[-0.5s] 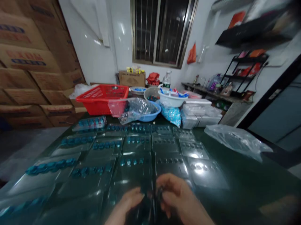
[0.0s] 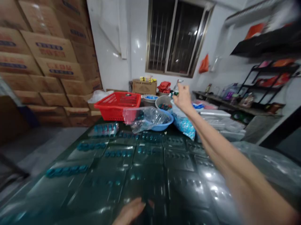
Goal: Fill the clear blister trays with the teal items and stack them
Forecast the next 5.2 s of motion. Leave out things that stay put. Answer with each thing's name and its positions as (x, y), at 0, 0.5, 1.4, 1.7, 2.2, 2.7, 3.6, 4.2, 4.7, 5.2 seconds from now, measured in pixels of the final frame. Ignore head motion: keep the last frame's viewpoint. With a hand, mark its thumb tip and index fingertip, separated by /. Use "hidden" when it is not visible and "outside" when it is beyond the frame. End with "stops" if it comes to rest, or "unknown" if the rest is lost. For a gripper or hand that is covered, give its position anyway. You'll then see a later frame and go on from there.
handful of teal plastic pieces: hidden hidden outside outside (150, 218) (149, 218) hidden hidden (142, 206) (145, 209)
small teal plastic piece: hidden hidden hidden hidden (171, 196) (164, 190) (166, 134) (165, 137) (165, 140) (165, 140)
right hand: (173, 99)/(172, 91) (172, 216)/(161, 207) (174, 206)/(166, 206) (179, 188)/(174, 186) (172, 203)/(165, 194) (170, 205)/(162, 201) (167, 136)/(168, 135) (166, 138)/(167, 137) (166, 140)/(166, 139) (151, 191)/(148, 187)

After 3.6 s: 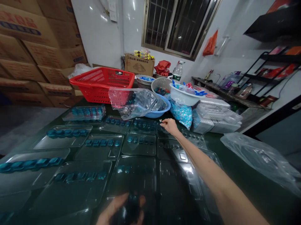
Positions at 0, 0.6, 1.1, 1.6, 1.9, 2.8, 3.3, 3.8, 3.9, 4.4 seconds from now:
handful of teal plastic pieces: hidden hidden (126, 209) (130, 214) (131, 219) outside outside outside outside outside
small teal plastic piece: hidden hidden hidden hidden hidden hidden (151, 189) (142, 202) (143, 202) (145, 201)
right hand: (161, 123)/(162, 123) (160, 126)/(161, 125) (160, 128)/(160, 127) (139, 196)/(134, 191) (147, 194)/(143, 189) (155, 191)/(153, 189) (154, 189)/(155, 179) (147, 203)/(145, 201) (148, 202)/(147, 203) (150, 193)/(150, 208)

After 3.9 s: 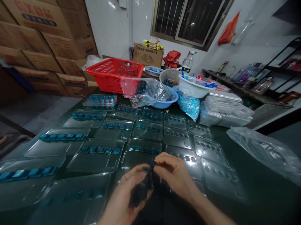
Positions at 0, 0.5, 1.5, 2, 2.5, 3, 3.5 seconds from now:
handful of teal plastic pieces: (141, 191) (142, 199) (145, 184) (139, 178) (138, 182) (138, 186) (141, 195)
small teal plastic piece: (153, 163) (155, 163) (153, 165) (173, 117) (170, 117) stops
left hand: (145, 170)/(143, 165) (151, 177)/(150, 165) (150, 172)/(152, 164) (142, 165)/(147, 162) unknown
right hand: (156, 168)/(154, 169) (157, 162)/(157, 173) (154, 170)/(153, 162) (173, 118)/(174, 117) (169, 117)/(171, 116) (147, 170)/(138, 167) (155, 173)/(153, 177)

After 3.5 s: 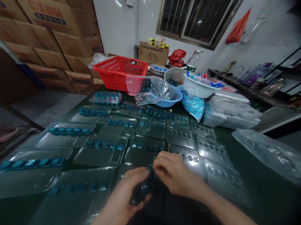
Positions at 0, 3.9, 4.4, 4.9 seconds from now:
small teal plastic piece: (151, 168) (181, 118) (178, 115) (178, 117)
right hand: (158, 169)/(156, 173) (178, 121)/(178, 120) (177, 115)/(178, 114) (177, 117)/(178, 114)

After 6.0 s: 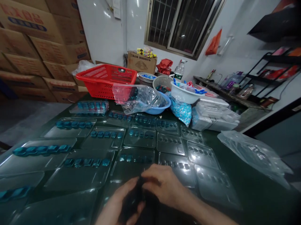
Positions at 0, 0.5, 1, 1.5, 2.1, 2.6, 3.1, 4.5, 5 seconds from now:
handful of teal plastic pieces: (132, 201) (133, 200) (131, 211) (133, 213) (141, 197) hidden hidden (132, 194) (132, 197)
small teal plastic piece: hidden (145, 178) (147, 187) (167, 156) (152, 172) (172, 124) (171, 126) stops
left hand: (141, 179)/(140, 184) (142, 181)/(138, 177) (143, 187)/(139, 182) (141, 200)/(141, 178) (155, 196)/(154, 176) unknown
right hand: (145, 186)/(141, 180) (151, 181)/(149, 184) (155, 182)/(151, 184) (170, 155)/(169, 154) (153, 173)/(149, 173) (172, 121)/(174, 122) (171, 125)/(172, 124) (153, 189)/(151, 196) (153, 189)/(152, 195)

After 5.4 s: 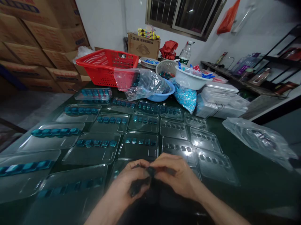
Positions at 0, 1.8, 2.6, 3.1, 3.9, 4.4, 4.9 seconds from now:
handful of teal plastic pieces: (139, 186) (139, 168) (138, 183) (133, 177) (136, 176) (136, 186) (136, 189)
small teal plastic piece: (151, 171) (177, 111) stops
small teal plastic piece: hidden hidden hidden (146, 160) (151, 158) (151, 163) (152, 166)
left hand: (148, 172)/(145, 166) (144, 151)/(149, 154) (137, 154)/(150, 160) (145, 164)/(144, 162) (148, 162)/(145, 165) (147, 168)/(146, 166) (149, 167)/(149, 164)
right hand: (156, 174)/(150, 168) (177, 110)/(178, 109) (147, 169)/(139, 167) (148, 164)/(146, 161) (148, 167)/(151, 153) (149, 172)/(152, 155) (154, 168)/(151, 161)

